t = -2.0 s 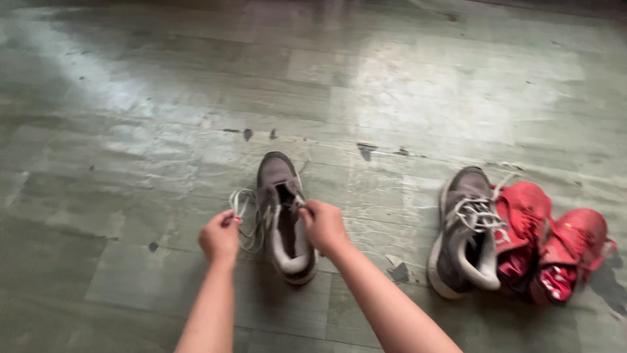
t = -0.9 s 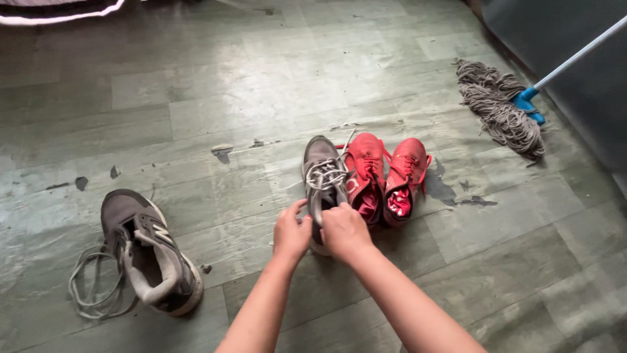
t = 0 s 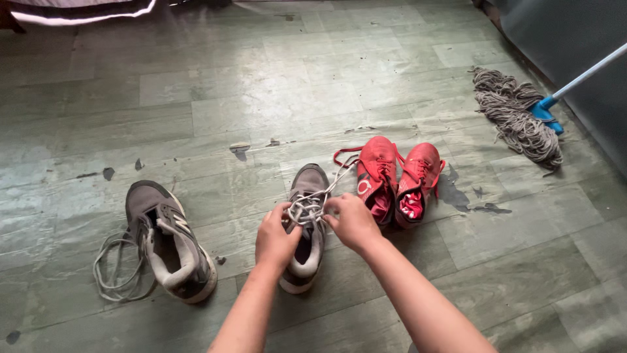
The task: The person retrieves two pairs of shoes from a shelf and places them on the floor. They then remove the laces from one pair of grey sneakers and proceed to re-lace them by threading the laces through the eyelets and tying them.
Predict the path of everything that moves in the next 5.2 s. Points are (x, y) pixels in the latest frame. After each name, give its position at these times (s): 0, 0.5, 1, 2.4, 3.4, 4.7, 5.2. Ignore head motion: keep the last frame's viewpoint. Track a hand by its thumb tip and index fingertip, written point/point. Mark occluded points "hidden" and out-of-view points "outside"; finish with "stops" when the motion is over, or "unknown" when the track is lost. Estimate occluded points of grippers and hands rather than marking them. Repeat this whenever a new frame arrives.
grey sneaker: (306, 227) (303, 228) (306, 227) (313, 227) (314, 219) (324, 222) (324, 224)
grey shoelace: (309, 208) (304, 208) (305, 202) (310, 206) (319, 207) (321, 214) (321, 217)
left hand: (299, 227)/(289, 204) (296, 228)/(286, 223) (300, 222)/(292, 224) (305, 225)/(298, 226) (303, 217)/(297, 220) (318, 235)/(310, 237) (320, 237)/(313, 238)
right hand: (326, 219)/(328, 211) (317, 210)/(318, 209) (308, 225)/(305, 220) (319, 212)/(321, 217) (344, 225)/(338, 212) (329, 209)/(324, 213) (329, 206)/(329, 215)

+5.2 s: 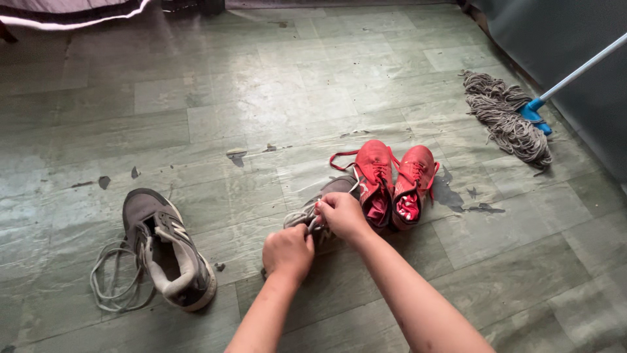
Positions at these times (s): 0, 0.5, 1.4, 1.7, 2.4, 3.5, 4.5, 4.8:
grey sneaker: (312, 222) (310, 219) (305, 224) (303, 234) stops
grey shoelace: (307, 214) (307, 205) (312, 210) (311, 214) (305, 212) (291, 216) (305, 214) (306, 213)
left hand: (310, 235)/(304, 236) (305, 226)/(301, 225) (294, 216)/(291, 214) (303, 215)/(304, 216) (297, 184)/(304, 189) (289, 249)/(263, 221) (289, 232)/(283, 231) (289, 229)/(282, 224)
right hand: (318, 204)/(318, 213) (318, 201)/(318, 209) (324, 218)/(333, 210) (322, 220)/(325, 219) (313, 203)/(311, 196) (308, 226)/(307, 221) (319, 193)/(315, 199) (344, 207)/(344, 196)

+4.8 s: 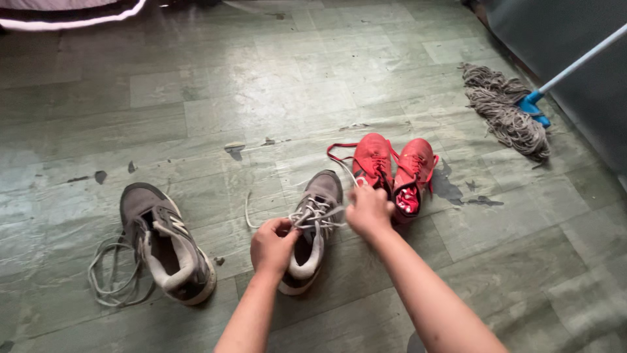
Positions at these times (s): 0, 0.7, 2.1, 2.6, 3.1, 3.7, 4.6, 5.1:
grey sneaker: (311, 231) (299, 230) (286, 229) (296, 228) (299, 236) (297, 237) (300, 236) (302, 234)
grey shoelace: (313, 213) (306, 210) (293, 212) (300, 209) (293, 215) (290, 212) (297, 211) (296, 211)
left hand: (297, 229)/(290, 224) (282, 227)/(278, 227) (283, 229)/(273, 208) (289, 219)/(286, 218) (267, 219)/(266, 198) (249, 198)/(251, 199) (291, 218)/(288, 216) (239, 206)/(237, 206)
right hand: (352, 208)/(352, 197) (374, 179)/(377, 179) (343, 207)/(349, 203) (309, 231)/(317, 233) (316, 230)/(323, 234) (316, 227)/(323, 232) (311, 226)/(318, 233) (320, 228)/(327, 233)

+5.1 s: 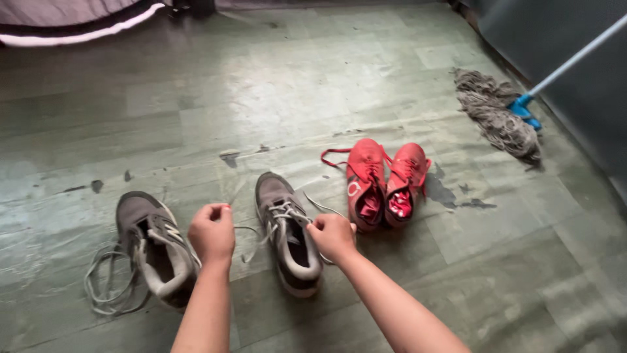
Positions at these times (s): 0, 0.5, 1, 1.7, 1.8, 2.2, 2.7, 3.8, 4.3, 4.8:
grey shoelace: (282, 212) (280, 212) (285, 214) (293, 217) (294, 213) (297, 217) (288, 214) (288, 212) (283, 216) (298, 210)
left hand: (224, 208)/(222, 208) (278, 231)/(265, 223) (281, 233)/(275, 234) (284, 231)/(278, 230) (292, 231)/(291, 223) (288, 225)/(292, 222) (267, 206)/(268, 207) (275, 220)/(272, 209) (263, 213)/(264, 214) (292, 216)/(292, 207)
right hand: (307, 228)/(314, 233) (292, 230)/(302, 220) (291, 220)/(294, 216) (302, 220)/(304, 220) (302, 220)/(305, 221) (301, 228)/(309, 229) (305, 230)/(314, 230) (306, 224)/(311, 224) (310, 224)/(315, 226) (310, 225)/(316, 224)

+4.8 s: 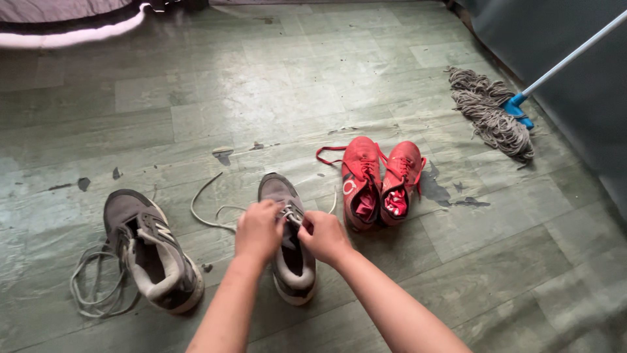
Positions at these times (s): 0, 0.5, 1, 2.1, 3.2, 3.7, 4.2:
grey sneaker: (289, 238) (285, 236) (282, 236) (266, 237) (268, 237) stops
grey shoelace: (288, 213) (281, 211) (264, 213) (248, 218) (252, 219) (264, 212) (267, 212)
left hand: (282, 219)/(282, 210) (278, 219)/(272, 217) (227, 218)/(222, 203) (222, 212)/(218, 214) (226, 205)/(198, 193) (260, 226)/(253, 231) (258, 226)/(253, 231)
right hand: (301, 228)/(307, 227) (303, 224)/(310, 226) (298, 226)/(305, 225) (284, 229)/(293, 231) (282, 225)/(291, 228) (272, 221)/(275, 218) (289, 204)/(288, 195)

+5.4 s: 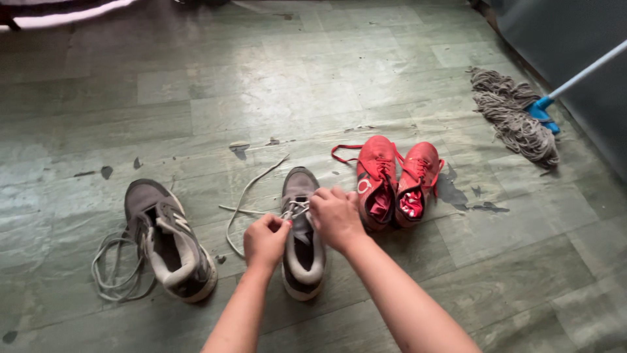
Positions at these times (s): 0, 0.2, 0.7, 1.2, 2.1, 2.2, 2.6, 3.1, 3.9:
grey sneaker: (302, 232) (299, 232) (295, 232) (296, 234) (301, 238) (303, 239) (298, 239) (303, 241) (310, 243)
left hand: (289, 222)/(283, 226) (288, 223)/(284, 227) (281, 220)/(276, 224) (281, 221)/(275, 226) (292, 225)/(291, 207) (297, 223)/(298, 211) (291, 218)/(290, 212) (271, 205)/(274, 206) (253, 201)/(256, 202)
right hand: (310, 212)/(310, 208) (299, 225)/(297, 216) (360, 199)/(366, 193) (302, 213)/(304, 211) (309, 233)/(316, 228) (313, 229)/(316, 226) (310, 230)/(315, 229) (322, 226)/(328, 227) (329, 229)/(333, 230)

